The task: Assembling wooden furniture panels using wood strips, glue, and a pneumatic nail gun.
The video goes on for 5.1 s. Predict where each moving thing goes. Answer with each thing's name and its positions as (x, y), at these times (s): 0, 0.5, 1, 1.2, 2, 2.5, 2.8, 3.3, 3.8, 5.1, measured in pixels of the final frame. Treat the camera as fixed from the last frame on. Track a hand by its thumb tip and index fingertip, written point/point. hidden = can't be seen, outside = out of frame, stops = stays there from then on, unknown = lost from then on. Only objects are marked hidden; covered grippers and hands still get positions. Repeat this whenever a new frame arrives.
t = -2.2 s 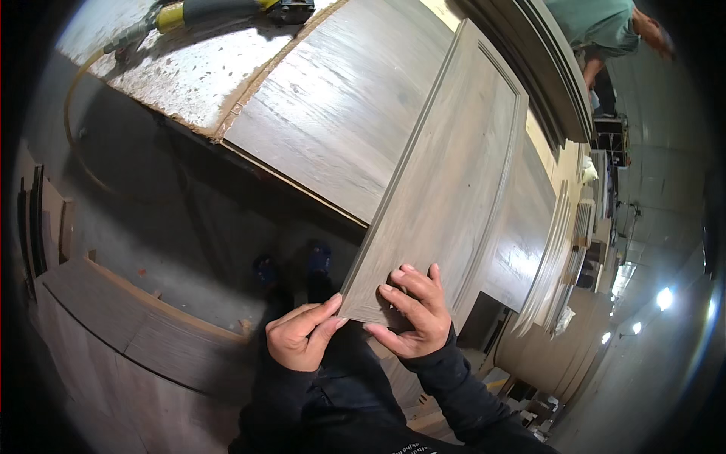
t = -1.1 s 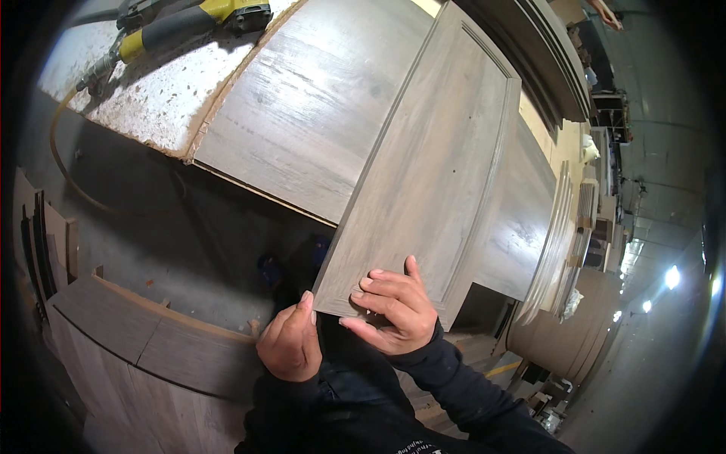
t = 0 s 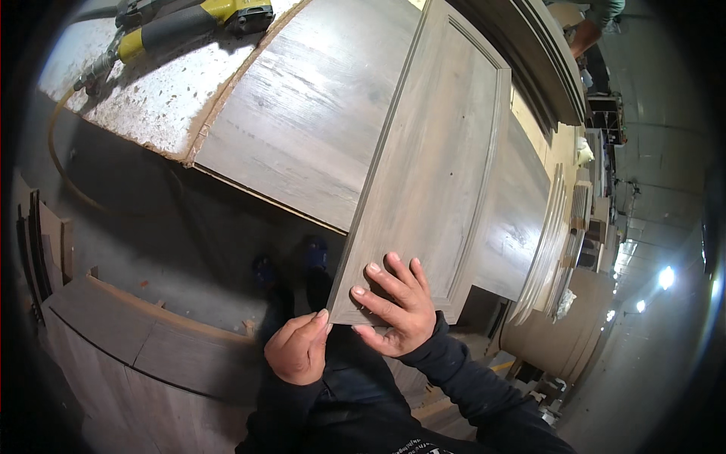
grey wood-grain framed cabinet door: (429, 166) (427, 166) (430, 168) (436, 168) (447, 141) (446, 140) (445, 143) (438, 150) (437, 148) (434, 135)
yellow and black pneumatic nail gun: (184, 23) (184, 23) (184, 23) (184, 23) (184, 23) (205, 54) (200, 266) (244, 286) (247, 274) (218, 37)
left hand: (327, 326)/(325, 315) (329, 328)/(324, 317) (325, 328)/(321, 319) (323, 326)/(322, 319) (290, 256)/(286, 236) (206, 74)/(215, 28) (199, 297)/(195, 239) (247, 329)/(254, 287) (249, 314)/(257, 275) (234, 84)/(234, 32)
right hand: (364, 324)/(362, 291) (363, 324)/(370, 301) (360, 325)/(369, 300) (359, 323)/(359, 293) (367, 300)/(368, 264) (364, 298)/(363, 261) (367, 299)/(367, 263) (371, 295)/(371, 259) (370, 296)/(370, 260) (400, 290)/(385, 279)

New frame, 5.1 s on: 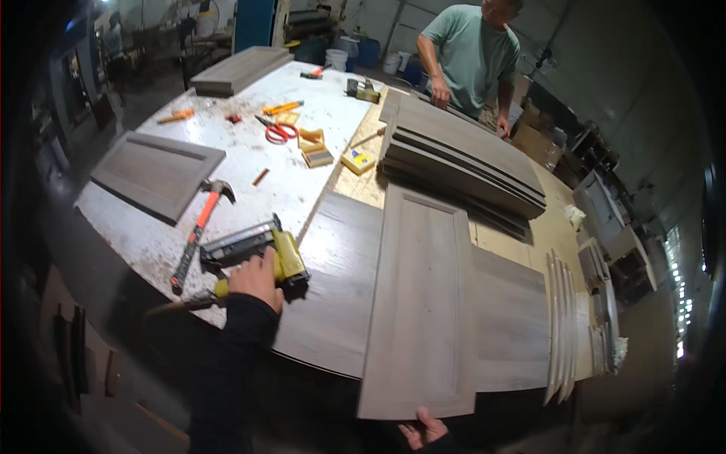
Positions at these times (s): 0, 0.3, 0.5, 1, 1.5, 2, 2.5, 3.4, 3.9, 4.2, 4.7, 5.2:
grey wood-grain framed cabinet door: (422, 293) (437, 317) (440, 318) (445, 319) (452, 285) (441, 336) (442, 335) (440, 333) (472, 330) (470, 333) (463, 331) (452, 330)
yellow and black pneumatic nail gun: (259, 263) (259, 267) (259, 267) (259, 267) (259, 267) (259, 267) (259, 267) (259, 267) (259, 267) (267, 260) (327, 433) (345, 436)
left hand: (275, 291)/(267, 258) (331, 314)/(318, 280) (345, 307)/(319, 276) (370, 285)/(348, 266) (348, 284)/(327, 276) (402, 428)/(385, 419) (407, 425)/(395, 417) (404, 427)/(396, 422) (315, 350)/(307, 327) (270, 277)/(267, 251) (334, 442)/(332, 422) (348, 447)/(348, 432)
right hand: (423, 410)/(412, 406) (501, 410)/(510, 395) (521, 390)/(541, 370) (523, 369)/(541, 352) (527, 296)/(542, 276) (462, 368)/(453, 336) (431, 410)/(421, 393) (426, 411)/(414, 391) stops

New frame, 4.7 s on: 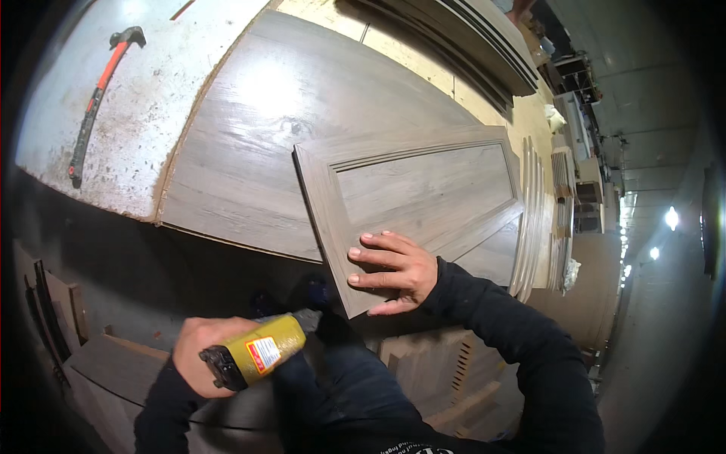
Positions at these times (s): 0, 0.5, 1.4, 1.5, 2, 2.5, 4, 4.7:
grey wood-grain framed cabinet door: (429, 202) (414, 198) (410, 199) (416, 196) (445, 198) (429, 201) (353, 156) (354, 155)
yellow and black pneumatic nail gun: (256, 352) (281, 345) (281, 348) (282, 347) (180, 170) (166, 117) stops
left hand: (267, 365)/(260, 334) (287, 363)/(284, 339) (287, 366)/(285, 340) (289, 366)/(287, 341) (184, 199)/(171, 165) (283, 164)/(277, 121) (308, 333)/(297, 313) (302, 337)/(296, 314)
right hand: (375, 309)/(354, 279) (377, 309)/(356, 279) (374, 309)/(354, 278) (376, 307)/(357, 277) (380, 301)/(373, 263) (462, 242)/(488, 233) (347, 326)/(333, 287) (343, 327)/(326, 293)

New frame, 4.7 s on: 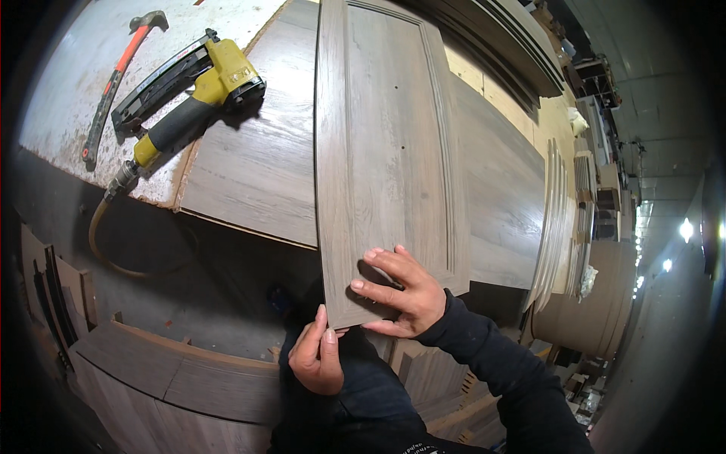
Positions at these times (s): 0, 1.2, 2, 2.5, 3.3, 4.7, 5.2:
grey wood-grain framed cabinet door: (390, 148) (387, 133) (387, 150) (386, 151) (390, 142) (478, 226) (440, 200)
yellow and black pneumatic nail gun: (193, 100) (184, 130) (259, 347) (259, 341) (246, 336) hidden hidden
left hand: (327, 332)/(322, 308) (207, 156)/(202, 109) (262, 370)/(261, 343) (263, 365)/(264, 340) (244, 355)/(239, 326) (336, 69)/(352, 46) (259, 88)/(281, 71)
right hand: (371, 324)/(357, 287) (371, 323)/(348, 289) (378, 321)/(356, 289) (378, 322)/(358, 288) (363, 317)/(345, 283) (485, 258)/(479, 252) (494, 238)/(502, 220)

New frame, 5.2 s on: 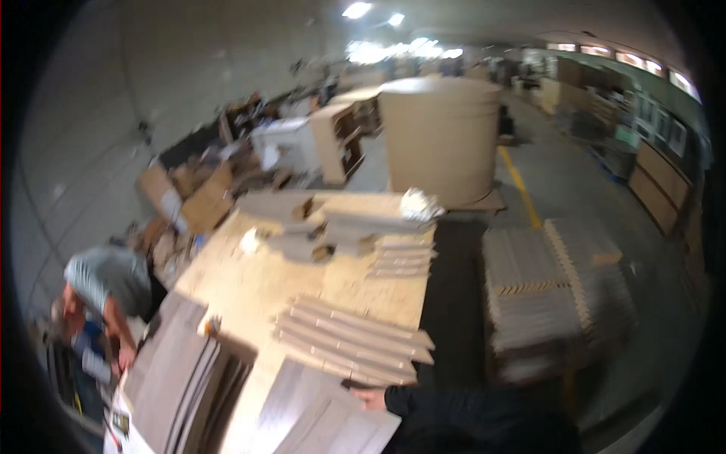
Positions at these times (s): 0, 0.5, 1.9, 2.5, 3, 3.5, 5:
grey wood-grain framed cabinet door: (335, 431) (275, 444) (261, 444) (263, 440) (274, 436) (268, 436) outside
right hand: (357, 409)/(345, 390) (319, 375)/(313, 385) (322, 347)/(311, 343) (315, 354)/(307, 351) (318, 367)/(312, 357) (310, 361)/(303, 354) (341, 393)/(342, 388)

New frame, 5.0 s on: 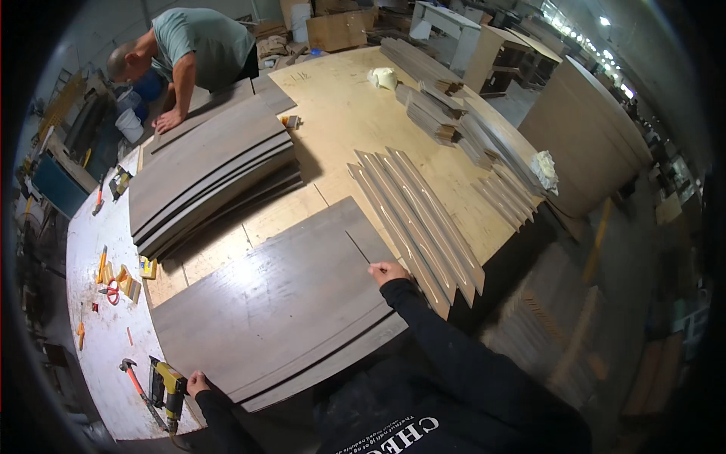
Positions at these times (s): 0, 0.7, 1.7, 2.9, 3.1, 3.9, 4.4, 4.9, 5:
grey wood-grain framed cabinet door: (278, 312) (278, 313) (281, 311) (277, 314) (278, 316) (278, 313) (277, 316) (268, 303) (267, 303)
left hand: (198, 370)/(196, 370) (217, 407)/(208, 401) (218, 404)/(208, 401) (219, 397)/(216, 395) (223, 401)/(214, 395) (220, 399)/(211, 398) (204, 394)/(203, 397) (200, 391)/(197, 395) (199, 392)/(196, 395)
right hand: (370, 270)/(374, 265) (391, 304)/(393, 296) (389, 304)/(388, 289) (391, 303)/(396, 291) (387, 313)/(392, 287) (388, 310)/(392, 288) (378, 311)/(383, 293) (372, 313)/(380, 295) (372, 313)/(380, 295)

